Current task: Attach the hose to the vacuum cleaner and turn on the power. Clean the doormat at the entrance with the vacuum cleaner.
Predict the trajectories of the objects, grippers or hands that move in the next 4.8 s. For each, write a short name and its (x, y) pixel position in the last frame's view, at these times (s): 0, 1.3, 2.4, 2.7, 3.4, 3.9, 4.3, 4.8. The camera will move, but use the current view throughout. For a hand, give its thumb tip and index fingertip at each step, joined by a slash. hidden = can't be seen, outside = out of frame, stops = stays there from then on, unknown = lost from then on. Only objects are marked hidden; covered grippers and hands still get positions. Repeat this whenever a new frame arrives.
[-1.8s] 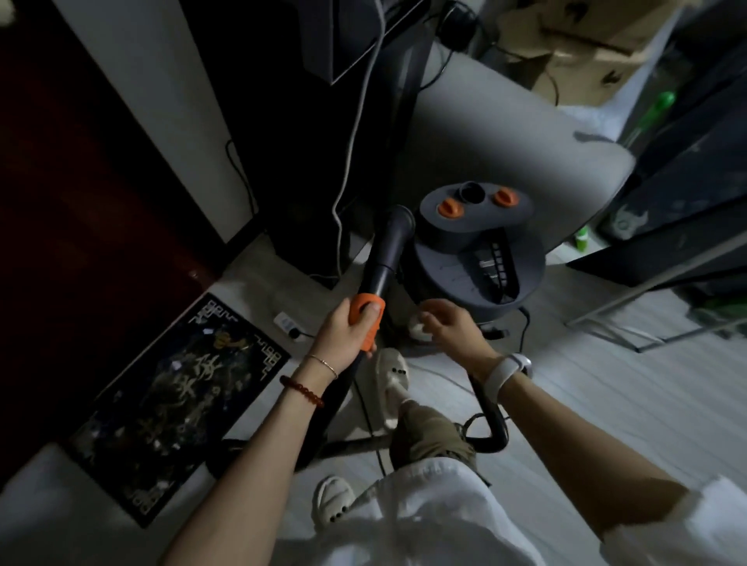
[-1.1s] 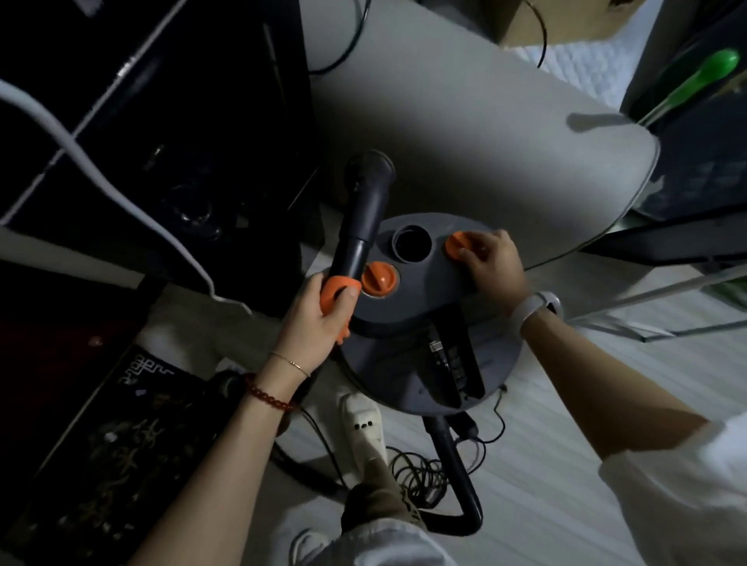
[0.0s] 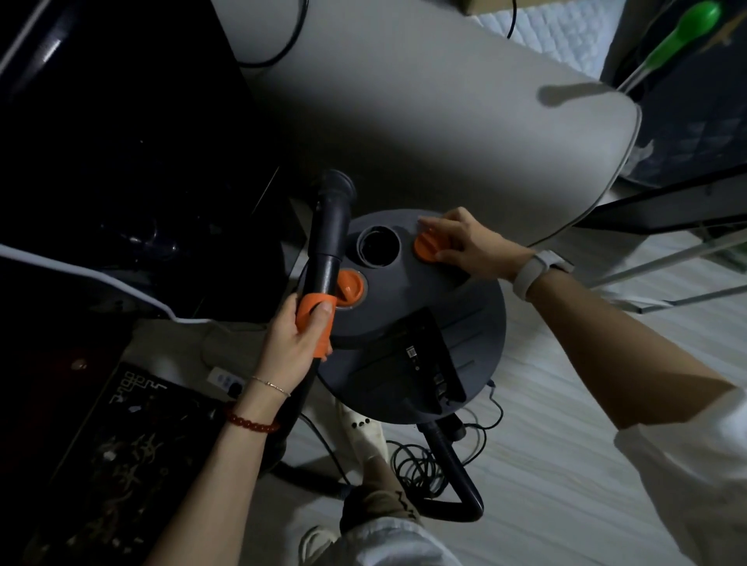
black vacuum hose with orange-collared nozzle: (315, 317) (291, 320) outside outside outside outside outside outside
left hand: (328, 301)/(328, 298) (303, 303)/(302, 300) outside outside outside outside outside outside
right hand: (433, 254)/(419, 219) (374, 260)/(397, 271) outside outside outside outside outside outside

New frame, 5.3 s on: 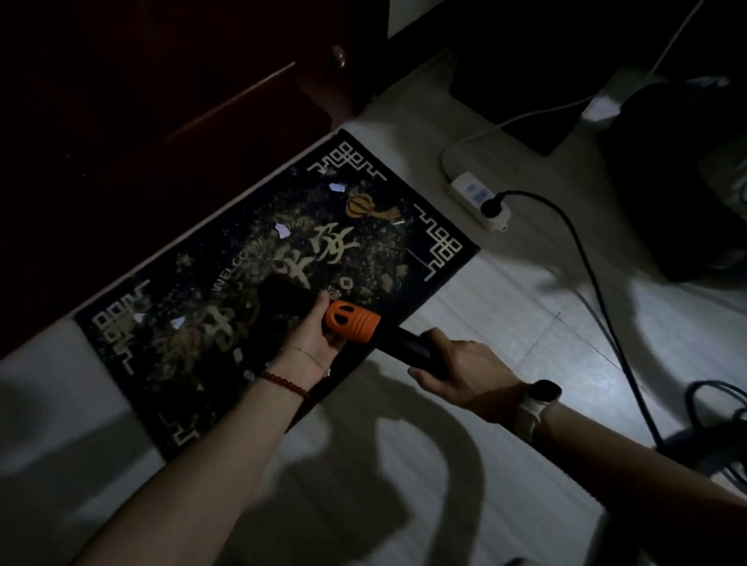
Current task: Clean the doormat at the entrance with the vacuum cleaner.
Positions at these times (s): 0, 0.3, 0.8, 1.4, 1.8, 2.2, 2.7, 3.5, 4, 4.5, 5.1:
black vacuum hose with orange-collared nozzle: (360, 324) (383, 311) (456, 323) (494, 288) (483, 297) (440, 333) (451, 339) (474, 255) (467, 246) (469, 247) (431, 317)
left hand: (328, 291)/(334, 300) (366, 281)/(368, 293) (362, 349)/(341, 305) (360, 348)/(333, 299) (362, 347)/(333, 298) (361, 347)/(333, 299) (360, 347)/(333, 298) (361, 347)/(329, 296) (362, 350)/(313, 295) (363, 349)/(314, 295) (348, 338)/(316, 292)
right hand: (407, 365)/(415, 336) (371, 326)/(382, 288) (448, 332)/(452, 297) (480, 292)/(495, 274) (469, 302)/(482, 288) (426, 334)/(439, 321) (436, 338)/(446, 326) (457, 256)/(476, 248) (451, 245)/(467, 245) (453, 247)/(471, 245) (419, 326)/(429, 299)

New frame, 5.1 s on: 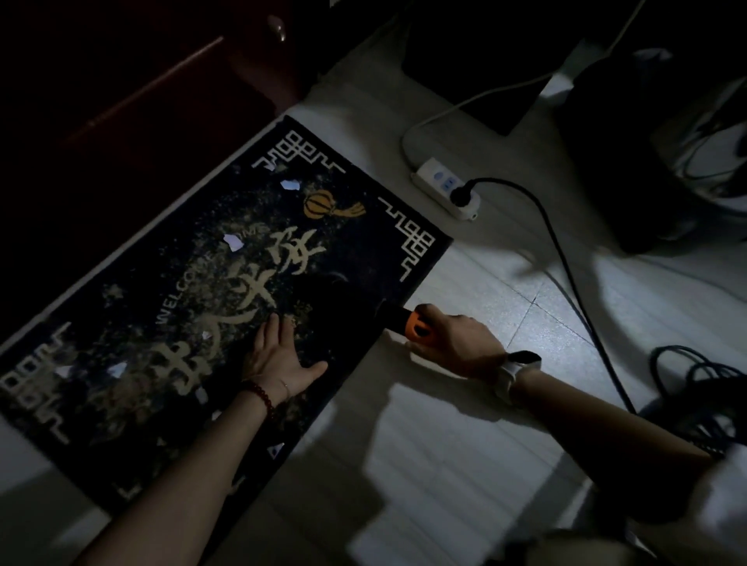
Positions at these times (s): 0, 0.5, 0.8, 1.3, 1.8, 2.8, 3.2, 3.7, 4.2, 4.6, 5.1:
black vacuum hose with orange-collared nozzle: (418, 327) (427, 239) (398, 263) (369, 266) (351, 255) (355, 228) (390, 207) (374, 193) (390, 217) (418, 249) (418, 240)
left hand: (328, 359)/(284, 310) (310, 279)/(287, 270) (345, 220)/(363, 224) (342, 210)/(354, 235) (355, 214)/(344, 216) (373, 195)/(377, 215) (396, 152)/(391, 176) (351, 146)/(372, 176) (412, 204)/(426, 212) (425, 239)/(423, 240) (384, 253)/(367, 250)
right hand: (407, 339)/(413, 307) (420, 232)/(424, 231) (391, 263)/(398, 256) (432, 315)/(426, 259) (451, 332)/(450, 262) (508, 303)/(508, 281) (504, 319)/(509, 307) (489, 255)/(481, 259) (499, 305)/(512, 261) (487, 290)/(499, 281) (425, 262)/(434, 242)

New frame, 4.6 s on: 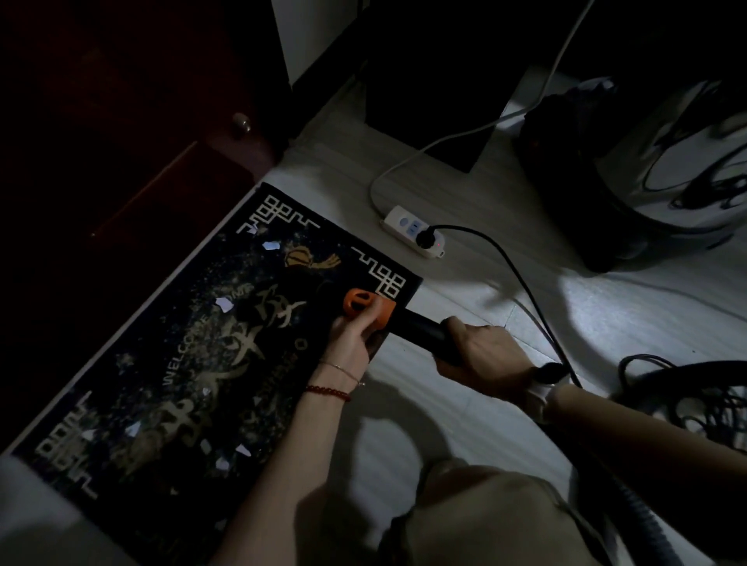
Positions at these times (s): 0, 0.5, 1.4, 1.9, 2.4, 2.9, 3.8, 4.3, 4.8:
black vacuum hose with orange-collared nozzle: (373, 310) (376, 298) (353, 338) (381, 264) (372, 321) (359, 251) (320, 232) (321, 240) (331, 241)
left hand: (379, 300)/(379, 299) (349, 310)/(337, 305) (327, 375)/(274, 332) (328, 376)/(270, 332) (328, 376)/(270, 332) (327, 376)/(269, 331) (328, 373)/(270, 330) stops
right hand: (433, 344)/(445, 333) (382, 319)/(392, 297) (342, 347)/(351, 337) (367, 268)/(380, 266) (363, 332)/(363, 299) (351, 263)/(364, 255) (313, 241)/(331, 239) (312, 248)/(326, 248) (320, 249)/(336, 247)

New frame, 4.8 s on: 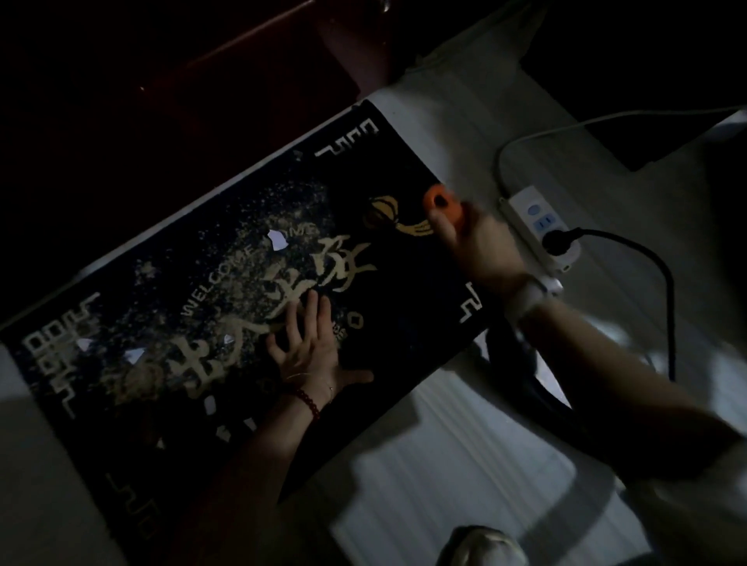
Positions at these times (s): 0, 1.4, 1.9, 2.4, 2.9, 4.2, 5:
black vacuum hose with orange-collared nozzle: (444, 207) (449, 184) (454, 211) (482, 251) (519, 326) (388, 197) (354, 217)
left hand: (384, 369)/(321, 293) (375, 368)/(321, 292) (382, 372)/(323, 292) (375, 372)/(322, 294) (376, 372)/(325, 294) (271, 362)/(216, 304) (271, 361)/(216, 303)
right hand: (428, 212)/(444, 216) (435, 187)/(448, 198) (442, 221)/(464, 223) (470, 255)/(485, 262) (509, 353)/(524, 325) (373, 217)/(400, 216) (344, 239)/(373, 230)

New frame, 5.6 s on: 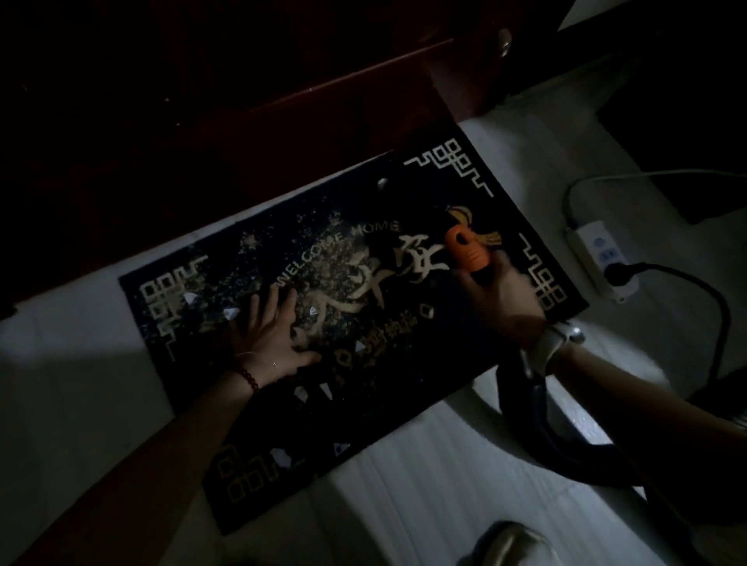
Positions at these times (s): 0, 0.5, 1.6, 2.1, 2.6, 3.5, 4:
black vacuum hose with orange-collared nozzle: (467, 249) (416, 316) (436, 366) (436, 398) (442, 353) (512, 376) (504, 391)
left hand: (321, 352)/(289, 285) (306, 371)/(281, 298) (305, 367)/(284, 303) stops
right hand: (453, 270)/(475, 265) (407, 341)/(432, 326) (424, 392)/(448, 381) (426, 423)/(449, 396) (434, 364)/(448, 334) (494, 383)/(510, 354) (486, 397)/(499, 366)

